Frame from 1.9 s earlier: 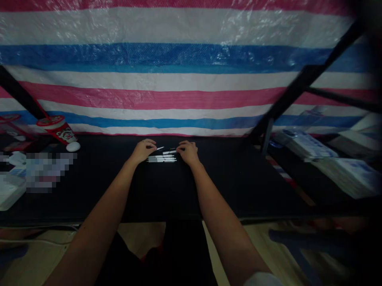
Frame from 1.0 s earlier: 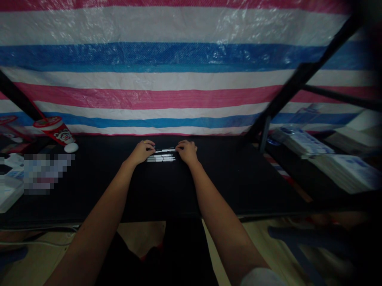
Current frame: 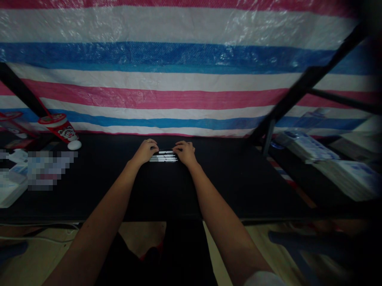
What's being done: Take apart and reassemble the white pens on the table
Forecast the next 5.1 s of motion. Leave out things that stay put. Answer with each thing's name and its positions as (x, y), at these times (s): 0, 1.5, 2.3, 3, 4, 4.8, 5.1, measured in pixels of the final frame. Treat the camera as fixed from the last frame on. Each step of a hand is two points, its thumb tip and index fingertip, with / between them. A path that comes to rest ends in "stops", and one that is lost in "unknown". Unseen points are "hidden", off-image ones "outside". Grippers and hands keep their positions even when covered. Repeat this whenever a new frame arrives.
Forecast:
right hand: (175, 148)/(172, 149) (181, 148)/(177, 149) (171, 147)/(169, 148) (174, 149)/(174, 149) (172, 144)/(171, 141) (171, 145)/(170, 142) (172, 144)/(171, 147)

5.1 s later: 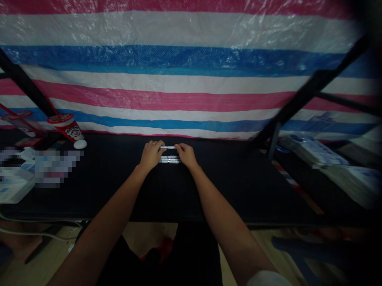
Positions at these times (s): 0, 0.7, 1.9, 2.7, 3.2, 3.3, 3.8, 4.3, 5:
left hand: (166, 149)/(165, 147) (161, 146)/(164, 146) (161, 146)/(164, 146) (163, 145)/(162, 144) (150, 134)/(161, 142) stops
right hand: (175, 145)/(174, 148) (179, 143)/(179, 147) (181, 140)/(181, 151) (187, 136)/(176, 142) (186, 140)/(179, 142) stops

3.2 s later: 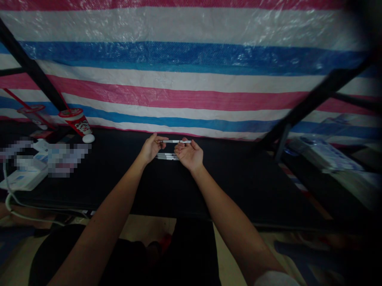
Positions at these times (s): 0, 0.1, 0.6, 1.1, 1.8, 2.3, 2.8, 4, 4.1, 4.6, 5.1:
left hand: (156, 130)/(167, 139) (154, 129)/(167, 139) (155, 131)/(167, 139) (155, 130)/(167, 139) (154, 130)/(168, 139) (154, 129)/(167, 140) (166, 143)/(165, 140) (157, 145)/(160, 141) (156, 145)/(159, 141) (162, 150)/(166, 149) (164, 149)/(165, 149)
right hand: (191, 138)/(184, 140) (192, 139)/(185, 139) (191, 139)/(185, 139) (192, 139)/(185, 139) (191, 139)/(186, 139) (191, 139)/(186, 139) (187, 141)/(185, 140) (184, 149)/(180, 145) (185, 149)/(180, 144) (186, 148)/(181, 147) (181, 150)/(178, 148)

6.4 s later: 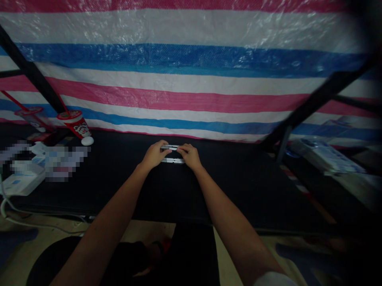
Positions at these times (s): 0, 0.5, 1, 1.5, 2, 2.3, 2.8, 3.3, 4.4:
white pen: (173, 149) (176, 146) (177, 146) (177, 146) (181, 145) (184, 145) (182, 148) (182, 147) hidden
left hand: (170, 149)/(169, 146) (170, 148)/(171, 147) (171, 149)/(171, 149) (171, 148)/(171, 151) (170, 148)/(169, 151) (165, 149)/(171, 149) (162, 151)/(165, 152) stops
right hand: (177, 149)/(175, 149) (180, 146)/(181, 142) (181, 144)/(184, 141) (181, 146)/(183, 142) (184, 144)/(186, 141) (187, 143)/(190, 141) (182, 146)/(185, 144) (186, 143)/(189, 141) unknown

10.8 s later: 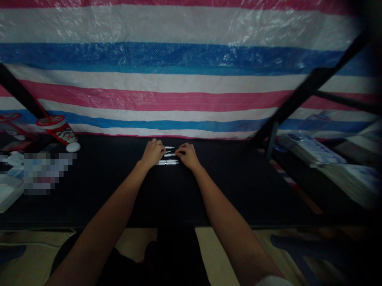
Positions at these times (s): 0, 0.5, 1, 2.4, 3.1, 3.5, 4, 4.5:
thin pen refill: hidden hidden hidden (161, 142) (158, 148) (161, 155) hidden hidden
left hand: (166, 151)/(166, 152) (163, 150)/(164, 151) (163, 152)/(163, 154) (160, 145)/(160, 145) (158, 148)/(159, 149) (159, 153)/(160, 155) (162, 154)/(162, 155) (159, 152)/(160, 153)

